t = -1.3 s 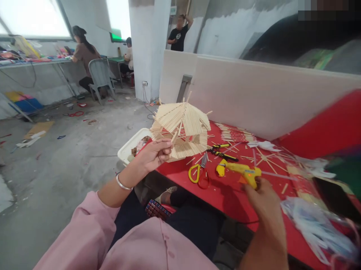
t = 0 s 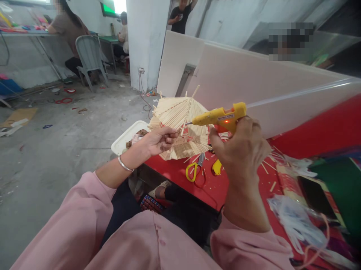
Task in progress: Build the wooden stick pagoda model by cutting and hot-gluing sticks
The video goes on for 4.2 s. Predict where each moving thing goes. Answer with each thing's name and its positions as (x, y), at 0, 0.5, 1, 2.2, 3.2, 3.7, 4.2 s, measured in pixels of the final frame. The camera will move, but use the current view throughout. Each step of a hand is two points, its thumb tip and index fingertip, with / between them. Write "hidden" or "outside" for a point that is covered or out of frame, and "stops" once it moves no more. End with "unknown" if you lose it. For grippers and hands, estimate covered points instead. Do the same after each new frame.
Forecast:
yellow hot glue gun: (225, 118) (223, 117) (217, 117) (222, 115) (221, 116) (220, 117) (223, 116)
left hand: (175, 133)/(174, 132) (175, 135)/(173, 134) (172, 138)/(167, 137) (178, 135)/(172, 135) (174, 128)/(174, 131) (176, 132)/(176, 133) (177, 131)/(177, 132)

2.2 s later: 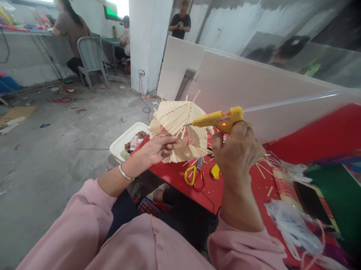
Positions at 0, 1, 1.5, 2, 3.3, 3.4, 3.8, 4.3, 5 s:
yellow hot glue gun: (222, 120) (221, 121) (220, 122) (223, 122) (220, 120) (221, 121) (217, 125) (230, 140) (239, 197)
short wooden stick: (179, 133) (177, 131) (179, 132) (180, 132) (180, 132) (180, 133) (178, 134) (158, 137) (195, 169)
left hand: (179, 139)/(173, 139) (175, 131)/(174, 135) (177, 135)/(177, 136) (177, 135)/(177, 136) (177, 135)/(176, 137) (178, 136)/(176, 137) (177, 136)/(176, 136) (155, 139)/(154, 139) (191, 175)/(192, 178)
right hand: (218, 131)/(225, 125) (216, 131)/(226, 124) (215, 132)/(225, 125) (217, 131)/(228, 125) (216, 132)/(223, 124) (216, 132)/(224, 124) (212, 134)/(220, 128) (218, 148)/(230, 145) (233, 202)/(237, 203)

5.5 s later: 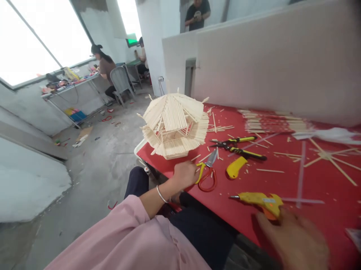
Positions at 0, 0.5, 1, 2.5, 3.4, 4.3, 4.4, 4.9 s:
yellow hot glue gun: (264, 201) (261, 198) (249, 197) (253, 203) stops
short wooden stick: (198, 167) (194, 162) (199, 164) (155, 137) (158, 130) stops
left hand: (199, 169)/(195, 172) (191, 167)/(194, 168) (197, 170)/(193, 171) (158, 140)/(153, 145) (161, 132)/(155, 134) (156, 127)/(153, 130) (157, 128)/(155, 130) (160, 129)/(155, 131)

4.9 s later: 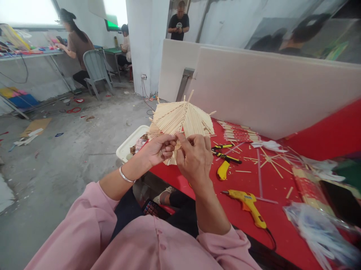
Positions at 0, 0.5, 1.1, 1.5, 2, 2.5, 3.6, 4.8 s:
yellow hot glue gun: (246, 200) (246, 200) (241, 196) (259, 182) (221, 125) (212, 121) (217, 120) (214, 120)
right hand: (182, 145)/(176, 132) (212, 156)/(207, 143) (241, 203)/(244, 204) (253, 193)/(258, 194) (214, 134)/(226, 128) (218, 132)/(221, 125) (222, 132)/(226, 124) (218, 132)/(221, 123)

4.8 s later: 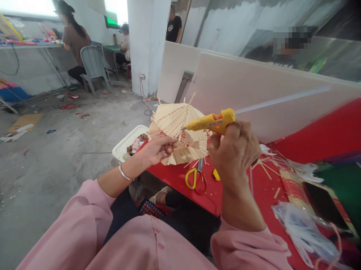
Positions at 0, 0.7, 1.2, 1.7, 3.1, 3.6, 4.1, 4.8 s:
yellow hot glue gun: (215, 122) (214, 124) (215, 124) (209, 127) (215, 126) stops

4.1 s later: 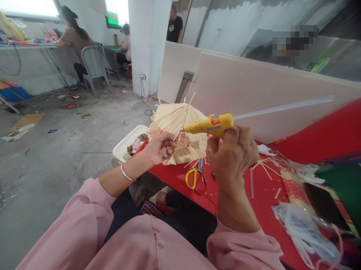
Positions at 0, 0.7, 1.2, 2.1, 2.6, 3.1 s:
yellow hot glue gun: (213, 126) (214, 126) (213, 126) (214, 127) (214, 127) (244, 156)
short wooden stick: (176, 136) (178, 135) (176, 135) (176, 137) (176, 138) (145, 163)
left hand: (174, 136)/(172, 140) (177, 139)/(173, 140) (175, 136)/(173, 139) (172, 138)/(173, 142) (171, 139)/(172, 142) (150, 158)/(152, 167)
right hand: (217, 137)/(218, 126) (217, 136)/(218, 128) (217, 137)/(218, 127) (215, 137)/(219, 129) (216, 137)/(221, 129) (226, 164)/(241, 165)

